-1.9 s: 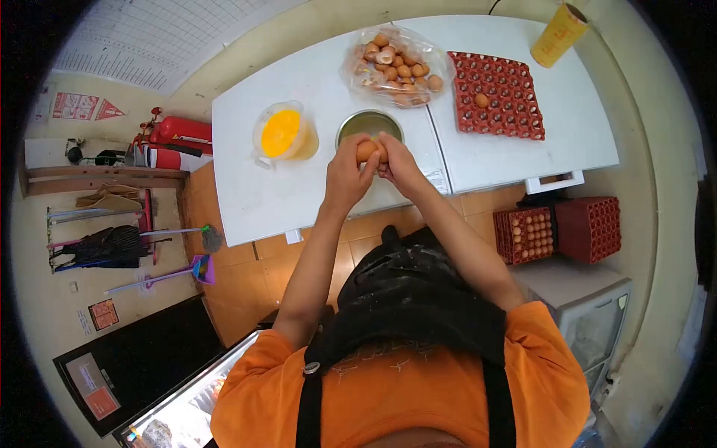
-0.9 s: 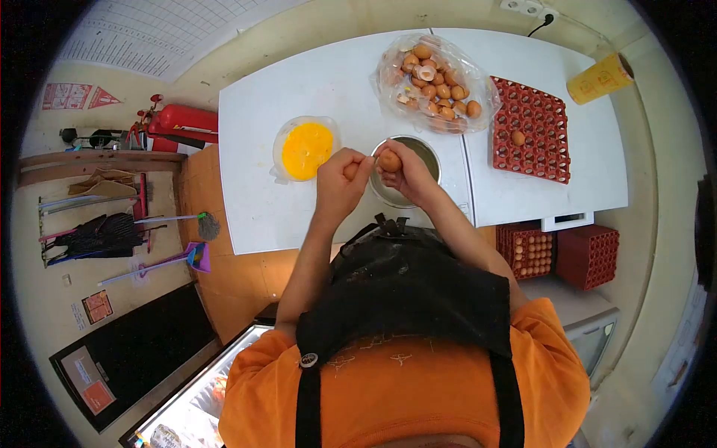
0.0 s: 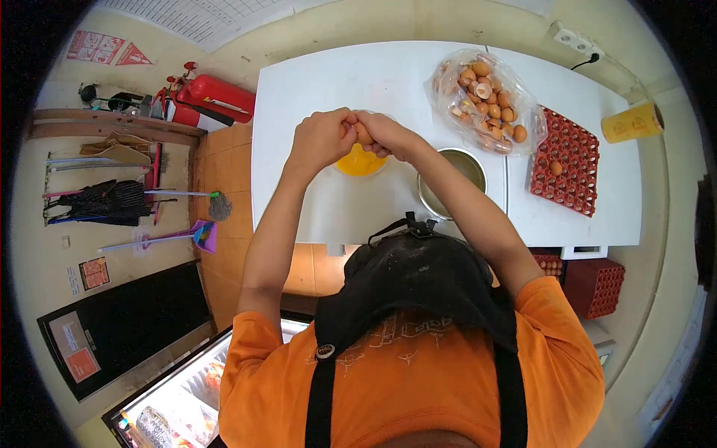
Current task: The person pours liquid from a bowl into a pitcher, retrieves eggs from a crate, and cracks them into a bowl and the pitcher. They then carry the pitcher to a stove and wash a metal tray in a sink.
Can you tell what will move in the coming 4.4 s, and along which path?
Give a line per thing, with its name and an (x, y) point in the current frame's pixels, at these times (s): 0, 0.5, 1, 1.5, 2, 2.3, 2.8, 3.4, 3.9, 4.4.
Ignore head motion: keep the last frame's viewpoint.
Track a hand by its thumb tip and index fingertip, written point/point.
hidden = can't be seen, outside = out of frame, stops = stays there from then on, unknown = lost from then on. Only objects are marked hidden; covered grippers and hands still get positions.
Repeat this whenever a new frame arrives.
brown egg: (363, 133) (357, 129) (348, 116) (337, 101) (356, 140) (422, 122) hidden hidden hidden hidden
brown egg: (337, 136) (310, 125) (308, 151) (294, 152) (322, 149) (320, 150) (354, 172) (388, 195) (346, 151) (338, 143)
left hand: (352, 129)/(350, 123) (326, 118)/(328, 117) (321, 137)/(320, 135) (312, 136)/(311, 131) (343, 141)/(338, 135) (342, 140)/(341, 137) (392, 213)/(394, 198) (373, 177)/(393, 181) (327, 139)/(350, 134) (323, 129)/(341, 130)
right hand: (357, 112)/(358, 136) (347, 109)/(354, 133) (336, 122)/(351, 120) (329, 107)/(331, 103) (357, 120)/(343, 132) (430, 107)/(413, 109) (494, 137)/(497, 128) (402, 200)/(393, 182) (353, 149)/(343, 137) (353, 122)/(352, 117)

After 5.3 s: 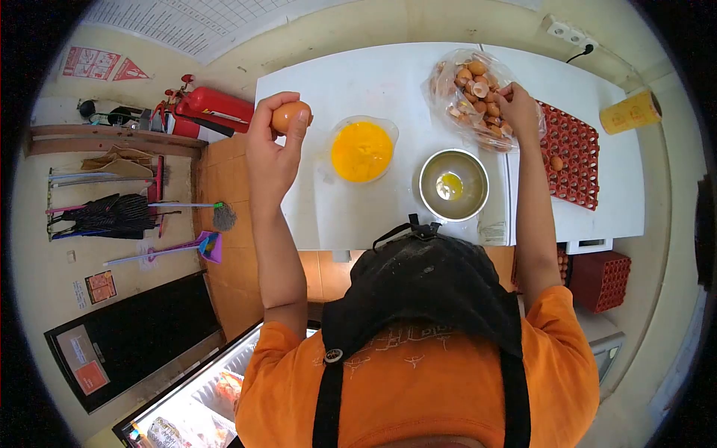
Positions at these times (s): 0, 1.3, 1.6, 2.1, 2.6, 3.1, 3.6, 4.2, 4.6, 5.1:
brown egg: hidden hidden hidden hidden hidden hidden (571, 278) (552, 290) (589, 183) (478, 87)
brown egg: hidden hidden hidden hidden (550, 279) (559, 293) (561, 291) (577, 270) (570, 177) (507, 115)
left hand: (309, 111)/(300, 99) (517, 116)/(507, 102) (537, 277)/(537, 275) (539, 273)/(541, 271) (549, 267)/(552, 267) (545, 272)/(548, 271) (573, 273)/(572, 277) (557, 290)/(552, 288) (595, 180)/(589, 163) (468, 72)/(484, 82)
right hand: (496, 96)/(503, 95) (548, 285)/(543, 282) (528, 338)/(525, 334) (550, 287)/(552, 287) (547, 279)/(552, 277) (562, 295)/(561, 290) (566, 291)/(563, 288) (583, 263)/(578, 265) (577, 162)/(571, 171) (501, 89)/(490, 85)

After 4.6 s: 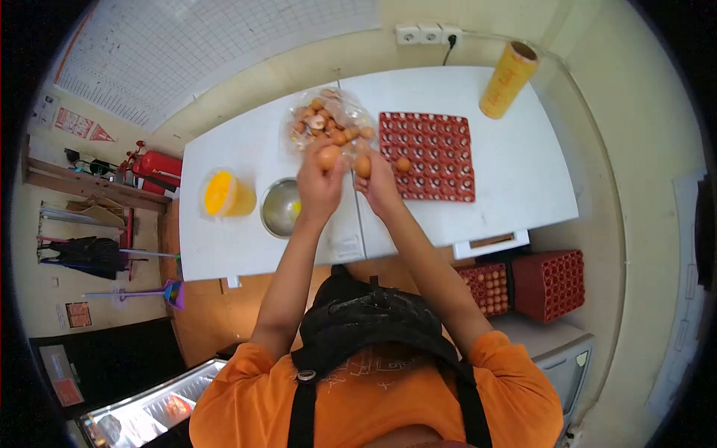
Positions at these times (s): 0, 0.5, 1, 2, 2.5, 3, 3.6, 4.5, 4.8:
brown egg: (328, 158) (251, 125) (202, 176) (174, 183) (222, 149) hidden hidden hidden hidden
brown egg: (363, 166) (276, 136) hidden hidden hidden (306, 197) (261, 194) (202, 192) (191, 187)
left hand: (334, 152)/(322, 139) (242, 117)/(258, 119) (196, 170)/(206, 176) (181, 188)/(175, 178) (219, 146)/(221, 146) (307, 207)/(304, 185) (268, 237)/(266, 226) (193, 183)/(207, 185) (184, 180)/(194, 185)
right hand: (367, 148)/(363, 159) (268, 118)/(266, 118) (203, 170)/(208, 169) (290, 130)/(296, 129) (327, 122)/(336, 123) (313, 178)/(306, 183) (313, 209)/(320, 201) (203, 189)/(202, 184) (190, 187)/(202, 179)

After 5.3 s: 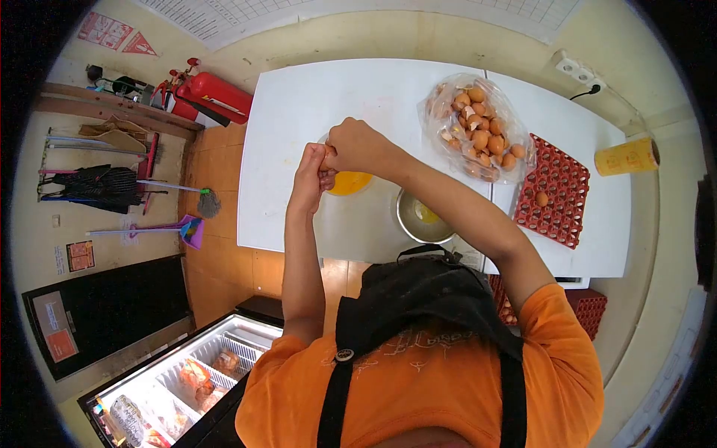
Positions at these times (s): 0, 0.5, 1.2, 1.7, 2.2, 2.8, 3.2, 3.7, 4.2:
brown egg: (327, 156) (320, 166) (314, 146) (323, 148) (480, 133) hidden hidden hidden hidden
left hand: (318, 144)/(327, 155) (310, 151)/(322, 160) (325, 153)/(323, 133) (336, 155)/(314, 141) (434, 183)/(414, 149) (309, 179)/(297, 171) (323, 274)/(313, 271) (395, 415)/(390, 412) (444, 447)/(443, 444)
right hand: (328, 157)/(342, 153) (337, 153)/(332, 154) (335, 132)/(330, 132) (331, 152)/(335, 146) (478, 146)/(487, 132) (470, 195)/(470, 182) (418, 251)/(413, 246) (394, 401)/(391, 401) (393, 334)/(397, 328)

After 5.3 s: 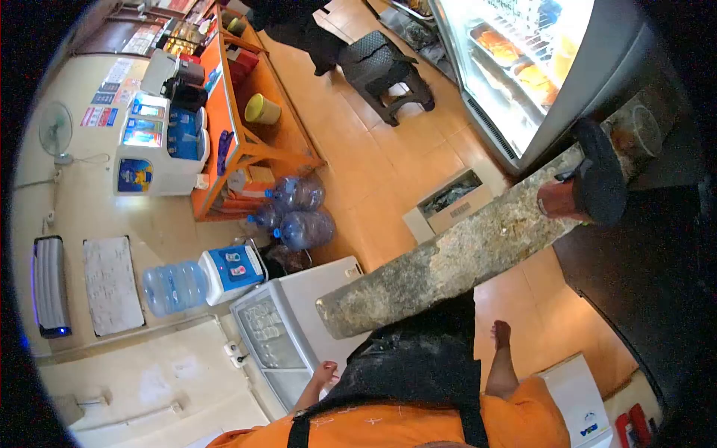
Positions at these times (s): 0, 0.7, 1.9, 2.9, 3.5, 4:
left hand: (335, 363)/(335, 363) (341, 336)/(341, 335) (499, 354)/(497, 348) (651, 362)/(651, 358) (671, 317)/(671, 314) (686, 310)/(687, 308)
right hand: (497, 320)/(493, 319) (505, 303)/(500, 303) outside outside outside unknown

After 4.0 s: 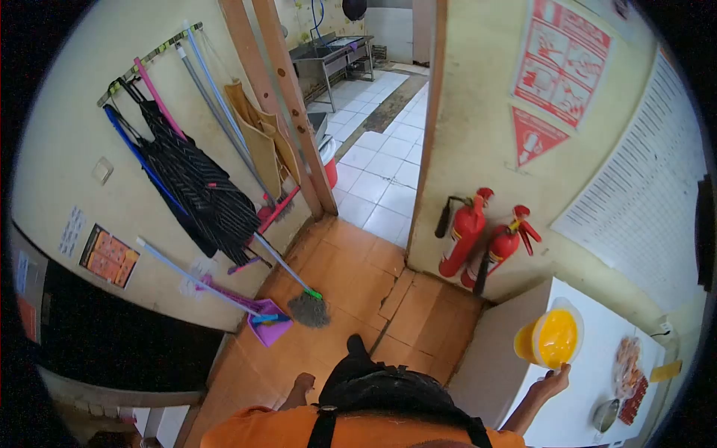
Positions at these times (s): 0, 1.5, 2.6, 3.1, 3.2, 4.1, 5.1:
clear plastic pitcher: (549, 338) (391, 66) (475, 48) (497, 46) (502, 46) (527, 54) (528, 57)
left hand: (313, 388)/(311, 383) (359, 127)/(357, 130) (420, 75)/(417, 77) (453, 67)/(451, 70) (451, 69)/(450, 72) (489, 55)/(490, 55) (491, 67)/(490, 68)
right hand: (569, 363)/(560, 360) (407, 78)/(403, 81) (480, 54)/(477, 54) (501, 52)/(500, 52) (506, 53)/(504, 53) (531, 60)/(530, 61) (531, 64)/(531, 64)

